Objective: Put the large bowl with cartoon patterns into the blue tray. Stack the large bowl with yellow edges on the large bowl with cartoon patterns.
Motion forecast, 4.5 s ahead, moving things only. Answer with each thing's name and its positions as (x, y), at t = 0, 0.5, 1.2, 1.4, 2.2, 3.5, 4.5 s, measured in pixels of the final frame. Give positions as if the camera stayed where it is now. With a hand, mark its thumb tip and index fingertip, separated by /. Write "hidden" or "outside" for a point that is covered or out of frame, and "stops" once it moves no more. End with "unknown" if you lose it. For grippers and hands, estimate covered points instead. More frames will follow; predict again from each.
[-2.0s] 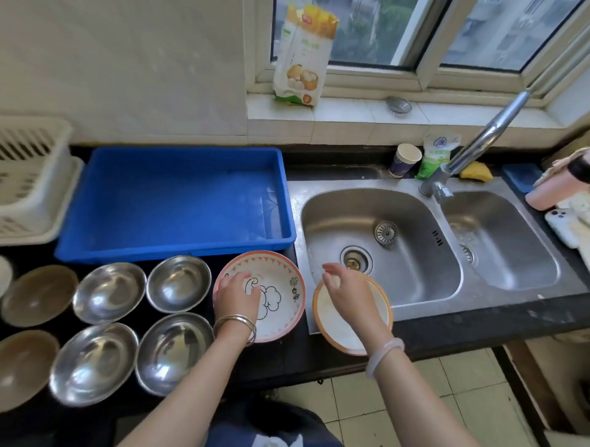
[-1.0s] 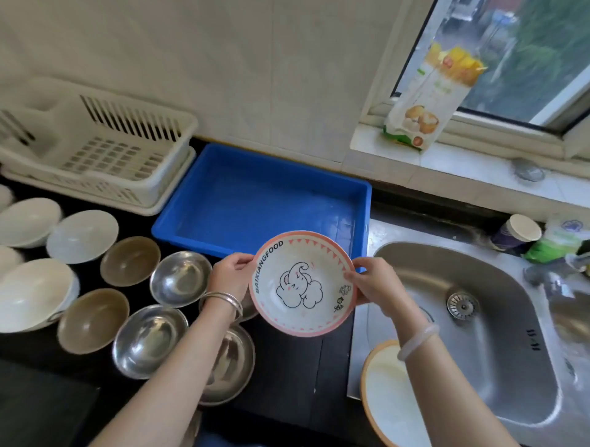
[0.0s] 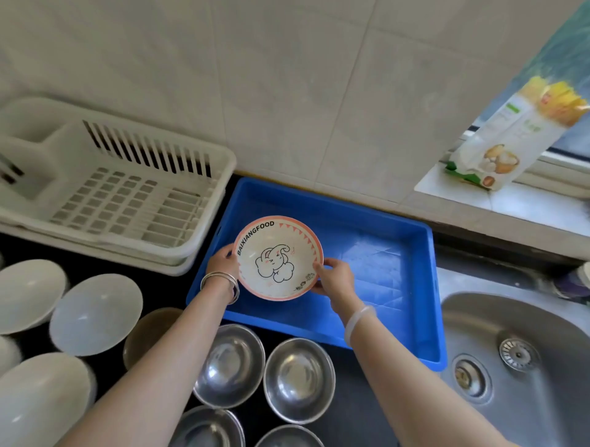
large cartoon-patterned bowl: (277, 258) (274, 246) (272, 229) (273, 228) (271, 258) stops
large yellow-rimmed bowl: outside outside outside outside outside (316, 251) (274, 222)
left hand: (236, 254)/(244, 243) (242, 263)/(245, 261) (246, 248)/(247, 243) (258, 259)/(264, 255) outside/(465, 446) (275, 256)/(275, 253) (239, 228)/(241, 219)
right hand: (316, 264)/(315, 261) (303, 265)/(299, 262) (301, 248)/(296, 245) (310, 245)/(297, 248) outside (359, 251)/(351, 254) (310, 221)/(305, 224)

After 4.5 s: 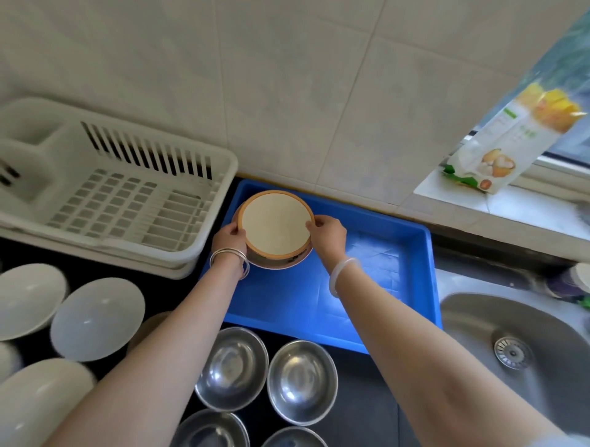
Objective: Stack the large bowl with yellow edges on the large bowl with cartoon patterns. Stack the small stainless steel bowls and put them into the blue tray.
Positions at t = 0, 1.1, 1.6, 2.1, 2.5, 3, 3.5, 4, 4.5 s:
small stainless steel bowl: (302, 382) (307, 385) (349, 415) (338, 440) (329, 435) (359, 343) (359, 275) (350, 247) (348, 237)
small stainless steel bowl: (295, 438) outside (317, 446) outside (321, 415) (350, 332) (353, 272) (344, 246) (343, 237)
left hand: (241, 231)/(242, 221) outside/(277, 426) (296, 419)/(295, 408) (293, 423)/(291, 404) (294, 427)/(286, 403) (319, 332)/(316, 329) (333, 275)/(329, 265) (328, 255)/(328, 254) (327, 245)/(327, 244)
right hand: (312, 224)/(306, 226) (335, 386)/(325, 385) (377, 404)/(370, 409) (364, 420)/(368, 429) (353, 413)/(353, 411) (382, 326)/(384, 330) (379, 269)/(378, 273) (369, 246)/(366, 250) (369, 237)/(363, 242)

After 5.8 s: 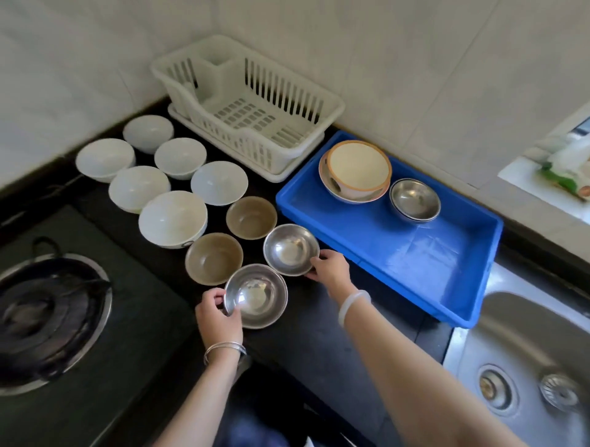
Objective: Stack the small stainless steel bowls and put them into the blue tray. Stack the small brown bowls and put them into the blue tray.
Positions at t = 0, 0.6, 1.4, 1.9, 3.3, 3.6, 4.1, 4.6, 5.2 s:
small stainless steel bowl: (291, 250) (281, 276) (281, 289) (380, 215) (419, 195) stops
small stainless steel bowl: (255, 296) (269, 309) (279, 292) (378, 219) (416, 199) (410, 210) stops
small brown bowl: (252, 218) (252, 218) (252, 218) (252, 218) (252, 218) (252, 218) (252, 218) (253, 218) (222, 249)
small brown bowl: (214, 259) (214, 259) (214, 259) (214, 259) (214, 259) (214, 259) (214, 259) (218, 261) (224, 280)
left hand: (238, 308)/(229, 292) (241, 296)/(246, 293) (253, 289)/(252, 281) (353, 208)/(354, 205) (404, 197)/(397, 190) (397, 200)/(389, 191) (281, 245)/(282, 236) (204, 276)/(187, 252) (187, 259)/(192, 255)
right hand: (312, 259)/(307, 257) (310, 274)/(307, 273) (303, 288)/(301, 278) (403, 223)/(400, 219) (440, 206)/(434, 202) (447, 206)/(447, 202) (322, 238)/(314, 240) (271, 226)/(268, 221) (247, 244)/(245, 239)

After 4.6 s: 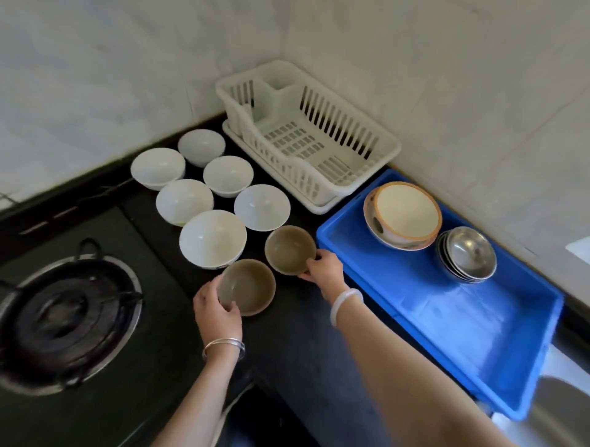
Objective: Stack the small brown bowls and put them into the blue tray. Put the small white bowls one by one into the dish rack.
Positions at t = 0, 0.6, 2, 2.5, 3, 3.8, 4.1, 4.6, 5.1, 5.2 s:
small brown bowl: (290, 250) (257, 281) (477, 308) (509, 308) (512, 294) stops
small brown bowl: (247, 287) (250, 308) (467, 312) (498, 310) (502, 296) (502, 302) stops
small white bowl: (262, 207) (262, 207) (262, 207) (262, 207) (262, 207) (262, 207) (262, 207) (263, 209) (252, 201) (236, 210)
left hand: (234, 304)/(221, 277) (220, 284)/(224, 279) (450, 297)/(449, 288) (483, 305)/(489, 304) (490, 297)/(499, 293) (452, 285)/(450, 282) (334, 259)/(334, 248) (203, 259)/(187, 234) (193, 254)/(183, 242) (188, 253)/(185, 244)
right hand: (307, 261)/(305, 255) (282, 278)/(281, 272) (484, 340)/(482, 328) (510, 334)/(504, 326) (515, 317)/(512, 314) (485, 316)/(474, 310) (370, 262)/(359, 261) (275, 224)/(279, 221) (274, 217)/(269, 208) (261, 221)/(256, 214)

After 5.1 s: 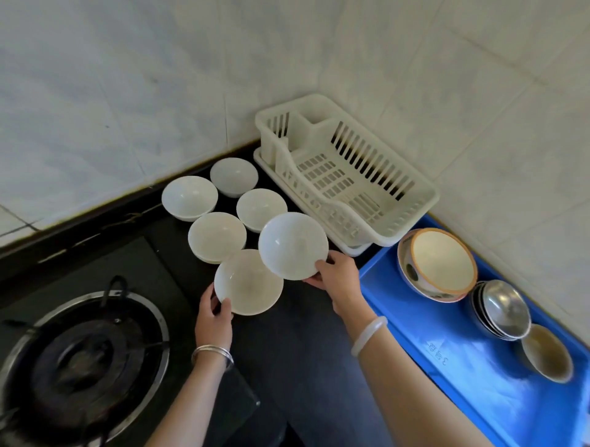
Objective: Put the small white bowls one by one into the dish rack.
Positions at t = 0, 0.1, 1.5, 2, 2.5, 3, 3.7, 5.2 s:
small white bowl: (293, 245) (277, 255) (263, 263) (338, 149) stops
small white bowl: (248, 283) (245, 288) (263, 292) (335, 175) (334, 173) (331, 174) (327, 168) (327, 168)
small white bowl: (261, 208) (261, 208) (261, 208) (261, 208) (261, 208) (261, 208) (261, 208) (217, 228)
small white bowl: (217, 237) (217, 237) (217, 237) (217, 237) (217, 237) (217, 237) (217, 237) (220, 258)
left hand: (228, 299)/(216, 283) (223, 297)/(217, 285) (231, 270)/(228, 257) (312, 145)/(310, 139) (316, 150)/(319, 144) (312, 153)/(315, 148) (301, 149)/(302, 150) (185, 238)/(189, 237)
right hand: (316, 264)/(311, 254) (303, 268)/(298, 262) (289, 268)/(287, 256) (358, 161)/(354, 160) (352, 160)/(350, 161) (349, 160)/(346, 163) (342, 143)/(330, 153) (242, 227)/(239, 226)

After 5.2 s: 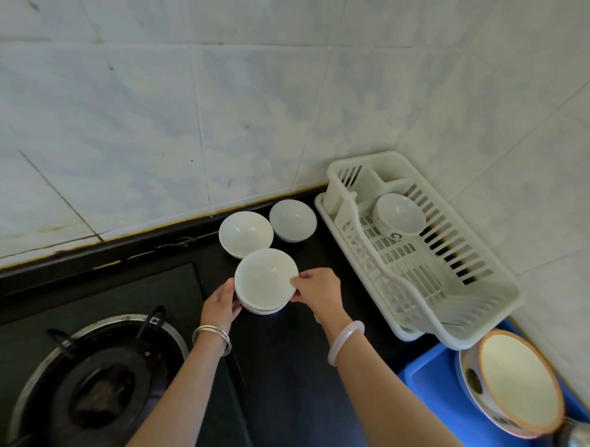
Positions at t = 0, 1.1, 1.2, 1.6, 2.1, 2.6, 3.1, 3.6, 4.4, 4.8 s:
small white bowl: (266, 277) (270, 281) (281, 275) (391, 234) (445, 265) stops
small white bowl: (262, 309) (268, 308) (278, 304) (380, 264) (429, 288) (426, 291) (428, 290) (433, 288) stops
small white bowl: (293, 220) (293, 220) (293, 220) (293, 220) (293, 220) (293, 220) (293, 220) (293, 220) (293, 220) (274, 205)
left hand: (232, 280)/(235, 277) (247, 287)/(243, 271) (257, 279)/(254, 261) (363, 229)/(362, 215) (423, 263)/(430, 251) (424, 267)/(425, 257) (422, 264)/(424, 258) (351, 237)/(350, 226) (231, 249)/(220, 233) (230, 248)/(220, 232)
right hand: (292, 282)/(290, 281) (290, 272)/(290, 265) (305, 264)/(302, 259) (424, 221)/(415, 229) (464, 253)/(461, 265) (459, 258)/(463, 265) (468, 262)/(466, 267) (400, 234)/(388, 238) (301, 239)/(302, 236) (294, 219)/(292, 219)

